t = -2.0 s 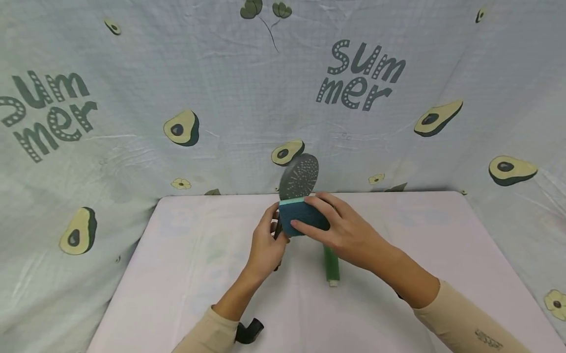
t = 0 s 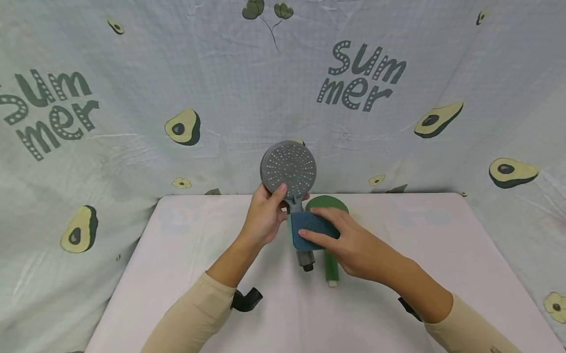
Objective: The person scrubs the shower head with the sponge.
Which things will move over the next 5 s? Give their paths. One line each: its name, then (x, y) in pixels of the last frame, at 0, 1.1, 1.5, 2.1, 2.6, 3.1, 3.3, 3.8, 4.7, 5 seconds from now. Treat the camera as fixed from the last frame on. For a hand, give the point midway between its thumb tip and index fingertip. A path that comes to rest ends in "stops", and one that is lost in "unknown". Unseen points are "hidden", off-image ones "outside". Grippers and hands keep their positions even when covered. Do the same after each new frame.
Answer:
gray shower head: (289, 175) (283, 174) (291, 175) (280, 174) (279, 180) (277, 181) (282, 181) (275, 172) (278, 176) (290, 178)
blue and mint sponge: (314, 230) (320, 248) (323, 208) (318, 245) (302, 222) (308, 236) (304, 219) (310, 256) (321, 255) (314, 239)
left hand: (282, 176) (277, 174) (283, 180) (273, 176) (269, 180) (272, 180) (276, 178) (269, 170) (270, 177) (275, 179)
right hand: (310, 236) (316, 256) (317, 218) (310, 253) (296, 234) (305, 245) (301, 231) (310, 267) (316, 266) (313, 246)

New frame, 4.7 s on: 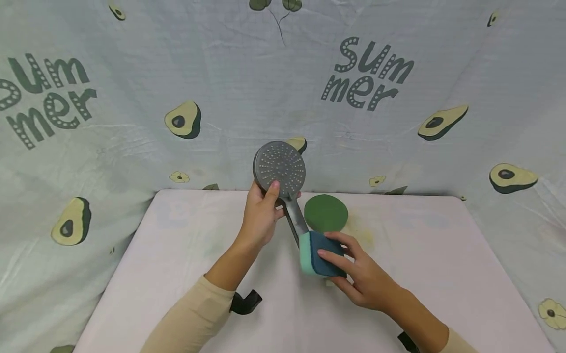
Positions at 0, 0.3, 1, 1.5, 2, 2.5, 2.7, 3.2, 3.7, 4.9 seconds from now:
gray shower head: (280, 173) (292, 175) (282, 176) (288, 176) (278, 174) (272, 172) (270, 173) (273, 171) (274, 173) (269, 184)
blue and mint sponge: (322, 254) (316, 237) (324, 243) (316, 231) (318, 240) (312, 255) (296, 258) (324, 249) (297, 260) (342, 225)
right hand: (317, 264) (314, 244) (324, 252) (316, 238) (319, 246) (307, 267) (295, 271) (322, 259) (296, 276) (338, 234)

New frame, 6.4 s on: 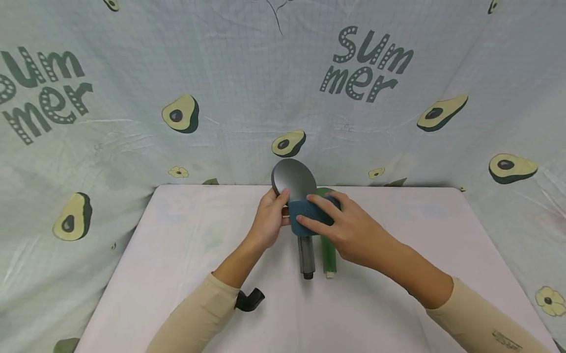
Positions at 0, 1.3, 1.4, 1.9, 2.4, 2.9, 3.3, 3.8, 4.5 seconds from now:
gray shower head: (294, 184) (285, 178) (284, 178) (285, 176) (278, 174) (284, 178) (275, 170) (283, 169) (278, 170)
blue and mint sponge: (312, 216) (307, 258) (308, 257) (310, 204) (309, 256) (310, 198) (314, 228) (312, 217) (318, 253)
left hand: (288, 188) (276, 180) (275, 180) (280, 183) (269, 176) (275, 182) (262, 171) stops
right hand: (308, 226) (306, 271) (307, 269) (304, 215) (306, 264) (307, 206) (314, 235) (311, 225) (316, 263)

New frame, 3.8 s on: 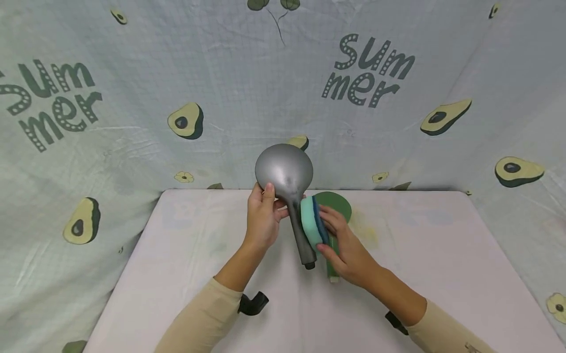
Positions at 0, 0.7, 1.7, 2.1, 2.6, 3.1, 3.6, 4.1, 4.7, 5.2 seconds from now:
gray shower head: (286, 175) (280, 175) (276, 173) (280, 174) (276, 175) (290, 179) (290, 179) (277, 183) (262, 213) (261, 216)
blue and mint sponge: (314, 222) (320, 258) (329, 250) (299, 265) (318, 261) (306, 249) (315, 229) (338, 262) (370, 241) (395, 233)
left hand: (270, 177) (266, 175) (262, 173) (266, 176) (261, 175) (274, 182) (274, 181) (263, 183) (247, 211) (246, 212)
right hand: (314, 229) (319, 268) (326, 260) (297, 277) (316, 268) (303, 258) (308, 242) (335, 271) (364, 250) (388, 236)

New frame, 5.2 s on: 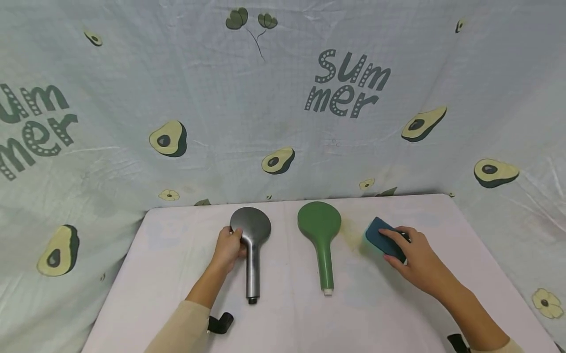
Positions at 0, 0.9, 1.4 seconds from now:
blue and mint sponge: (385, 239) (395, 214) (394, 216)
right hand: (378, 243) (394, 216) (392, 217)

